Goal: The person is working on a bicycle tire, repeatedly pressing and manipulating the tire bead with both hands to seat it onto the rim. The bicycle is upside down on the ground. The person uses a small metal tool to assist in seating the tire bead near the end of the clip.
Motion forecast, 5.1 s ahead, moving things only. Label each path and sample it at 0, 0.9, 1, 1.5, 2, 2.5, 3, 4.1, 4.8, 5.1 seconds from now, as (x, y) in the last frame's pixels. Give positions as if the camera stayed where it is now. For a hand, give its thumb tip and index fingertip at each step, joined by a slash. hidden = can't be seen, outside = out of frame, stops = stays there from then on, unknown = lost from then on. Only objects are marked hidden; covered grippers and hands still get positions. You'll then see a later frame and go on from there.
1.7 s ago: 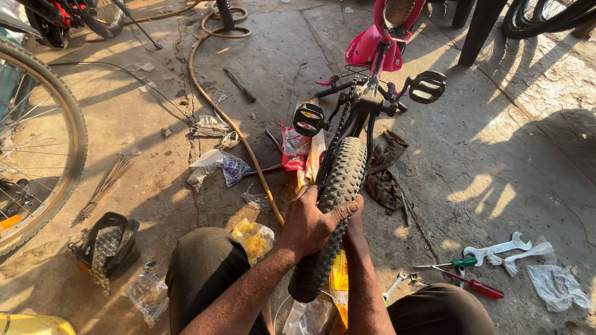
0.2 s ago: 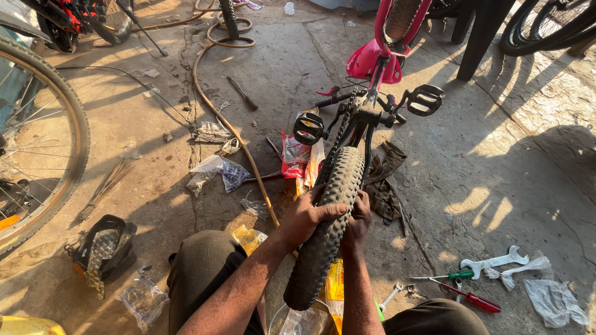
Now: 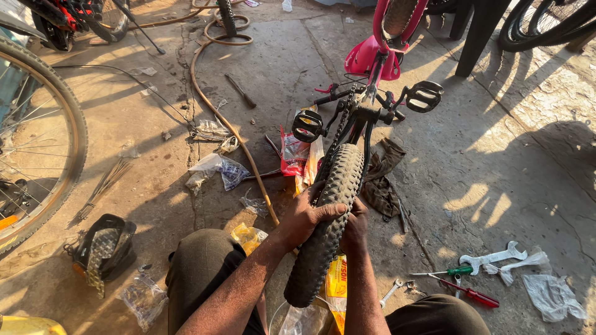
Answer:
left hand: (342, 208)/(334, 188) (343, 213)/(333, 188) (343, 215)/(333, 189) (343, 211)/(333, 188) (341, 211)/(333, 192) (340, 212)/(334, 190) (342, 212)/(333, 186) (340, 215)/(335, 186) (351, 216)/(337, 195) (350, 215)/(338, 194)
right hand: (340, 201)/(338, 191) (348, 195)/(348, 185) (350, 193)/(348, 182) (344, 200)/(341, 190) (347, 202)/(339, 192) (346, 204)/(341, 190) (342, 201)/(340, 189) (349, 205)/(343, 194) (350, 200)/(345, 197) (343, 208)/(340, 195)

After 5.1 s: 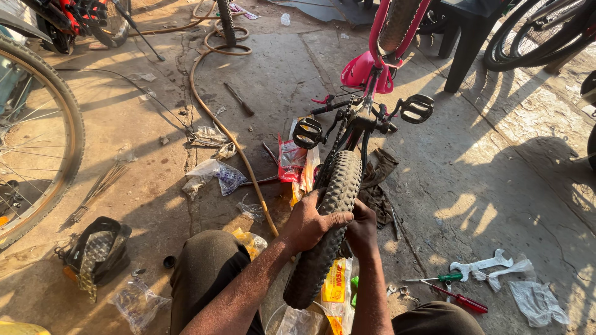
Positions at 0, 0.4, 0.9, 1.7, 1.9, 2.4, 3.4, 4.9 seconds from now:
right hand: (340, 211)/(338, 198) (342, 212)/(339, 204) (342, 211)/(339, 204) (345, 210)/(342, 200) (349, 202)/(344, 198) (348, 216)/(341, 200) (345, 218)/(337, 209) (342, 198)/(340, 195)

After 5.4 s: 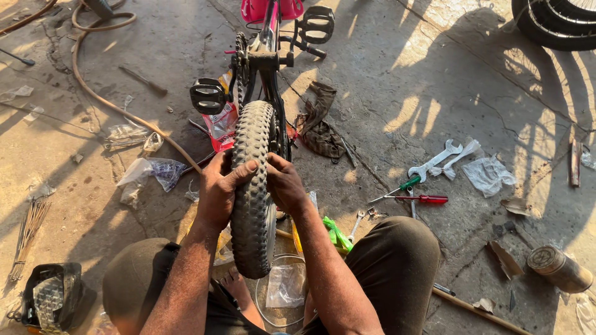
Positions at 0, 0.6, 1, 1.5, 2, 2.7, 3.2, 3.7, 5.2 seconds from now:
bicycle wheel with fat knobby tire: (254, 189) (264, 187) (263, 186) (258, 176) (258, 169) (263, 183) (256, 184) (249, 168) (259, 177)
small round metal tool: hidden hidden hidden (335, 141) (330, 142) (339, 147) (354, 148) (391, 169) (344, 165)
left hand: (251, 164)/(249, 154) (263, 167)/(252, 156) (243, 193)/(251, 191) (245, 218)/(250, 205) (234, 171)/(237, 172) (255, 294)/(253, 278) (265, 279)/(248, 268) (242, 166)/(233, 154) (225, 155)/(248, 161)
right hand: (262, 161)/(252, 158) (265, 168)/(275, 171) (321, 143)/(312, 150) (347, 133)/(338, 139) (343, 133)/(334, 139) (353, 140)/(343, 146) (364, 149)/(353, 148) (392, 177)/(384, 172) (346, 166)/(343, 161)

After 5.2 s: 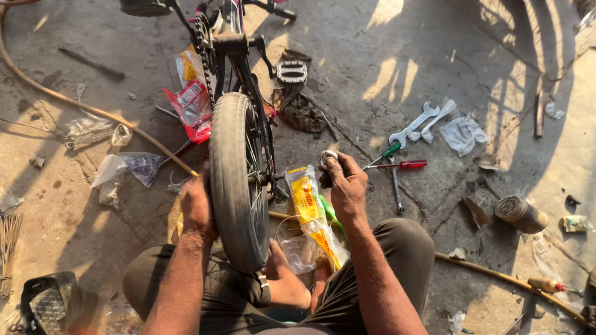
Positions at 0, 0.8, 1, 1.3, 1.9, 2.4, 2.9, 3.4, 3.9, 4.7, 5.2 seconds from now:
bicycle wheel with fat knobby tire: (239, 181) (237, 193) (234, 190) (233, 187) (238, 181) (245, 180) (240, 186) (243, 191) (241, 194) (236, 180) (232, 176)
small round metal tool: (329, 158) (298, 163) (294, 172) (285, 197) (298, 185) (300, 185) (301, 180) (299, 180) (294, 182) (277, 225) hidden
left hand: (199, 165)/(226, 165) (260, 275)/(242, 262) (254, 267)/(230, 255) (207, 226)/(218, 219) (265, 274)/(255, 262) (259, 258)/(252, 247) (218, 260)/(233, 260) (219, 198)/(224, 210) (264, 273)/(242, 255) (242, 233)/(241, 234) (237, 221)/(237, 222)
right hand: (330, 161)/(327, 154) (300, 162)/(296, 159) (299, 175)/(293, 172) (288, 198)/(285, 190) (305, 183)/(302, 175) (305, 181)/(302, 173) (306, 175)/(304, 168) (303, 177)/(301, 170) (299, 179)/(296, 173) (280, 224)/(276, 215) (261, 225)/(260, 217)

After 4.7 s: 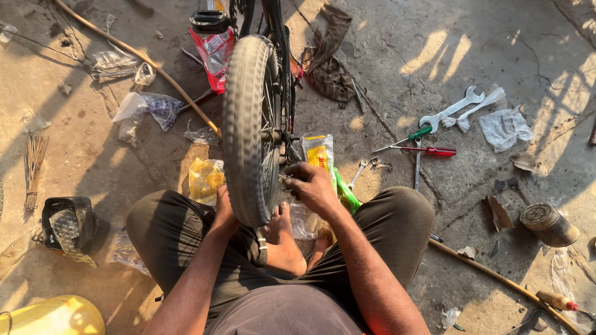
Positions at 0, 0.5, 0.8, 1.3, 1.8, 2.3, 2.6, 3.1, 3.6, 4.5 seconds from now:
bicycle wheel with fat knobby tire: (251, 131) (247, 127) (242, 126) (246, 127) (245, 127) (247, 124) (245, 126) (254, 140) (265, 132) (268, 139)
left hand: (251, 185)/(250, 186) (247, 174)/(248, 175) (253, 182)/(255, 182) (259, 179)/(261, 179) (259, 179)/(262, 178) (258, 178)/(262, 176) (259, 178)/(264, 175) (263, 185)/(270, 181) (266, 177)/(273, 174) (249, 178)/(260, 177)
right hand: (290, 181)/(287, 172) (271, 181)/(270, 173) (266, 179)/(265, 171) (266, 181)/(261, 176) (265, 180)/(262, 178) (269, 177)/(265, 173) (267, 176)/(264, 172) (268, 187)/(265, 185) (268, 174)/(269, 176) (271, 177)/(273, 172)

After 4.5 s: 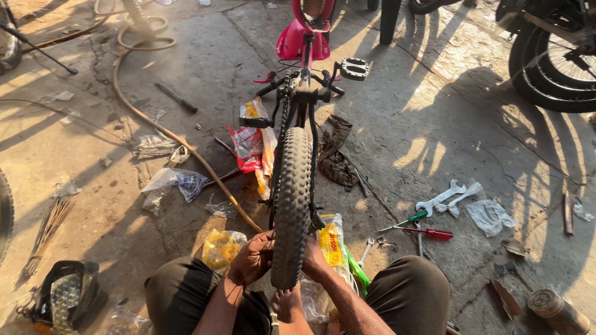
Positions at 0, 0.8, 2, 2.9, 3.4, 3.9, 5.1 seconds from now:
bicycle wheel with fat knobby tire: (292, 208) (293, 206) (277, 210) (273, 198) (269, 199) (277, 199) (280, 215)
left hand: (275, 239)/(285, 238) (291, 241)/(296, 235) (273, 258)/(272, 253) (268, 231)/(274, 232) (268, 247)/(273, 248) (271, 247)/(276, 246) (280, 253)/(284, 251)
right hand: (288, 245)/(288, 242) (292, 246)/(287, 244) (280, 260)/(281, 256) (299, 241)/(296, 232) (278, 247)/(282, 245) (286, 250)/(282, 251) (291, 241)/(286, 250)

